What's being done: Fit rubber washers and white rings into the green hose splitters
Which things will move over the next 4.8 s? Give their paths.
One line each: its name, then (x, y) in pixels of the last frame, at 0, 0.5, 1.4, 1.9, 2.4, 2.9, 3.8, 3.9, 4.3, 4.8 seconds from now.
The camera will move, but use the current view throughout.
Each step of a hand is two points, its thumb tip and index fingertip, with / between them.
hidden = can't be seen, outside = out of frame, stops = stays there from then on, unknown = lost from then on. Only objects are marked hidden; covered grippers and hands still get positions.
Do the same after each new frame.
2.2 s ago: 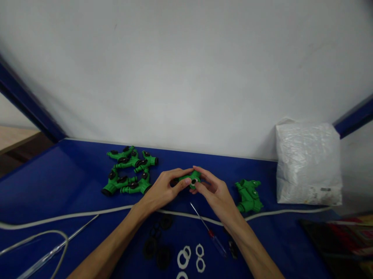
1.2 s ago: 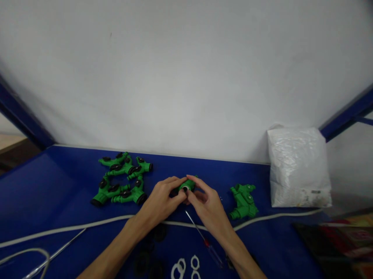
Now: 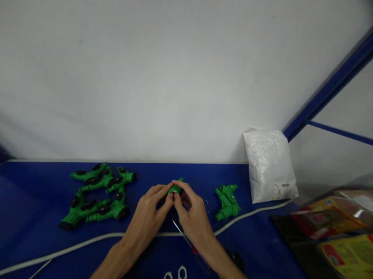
right hand: (174, 193)/(170, 183) (174, 192)/(171, 182) (172, 194)/(170, 184) (170, 201)/(168, 186) (169, 202)/(167, 185) (171, 200)/(167, 184) stops

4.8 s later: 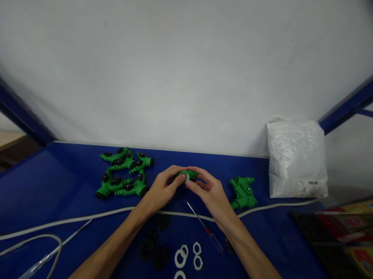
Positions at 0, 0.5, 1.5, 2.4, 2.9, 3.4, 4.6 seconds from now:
green hose splitter with white ring: (187, 176) (187, 175) (185, 176) (170, 166) (174, 168) (177, 169) (176, 177)
black rubber washer: (163, 222) (163, 222) (163, 222) (165, 222) (201, 179) (187, 172) (184, 180)
left hand: (186, 175)/(193, 169) (186, 174)/(193, 168) (187, 179)/(191, 169) (170, 159)/(182, 159) unknown
right hand: (187, 182)/(188, 169) (187, 182)/(188, 169) (189, 183)/(188, 168) (162, 236)/(160, 223) (197, 187)/(195, 169) (185, 178)/(184, 166) (186, 187)/(182, 174)

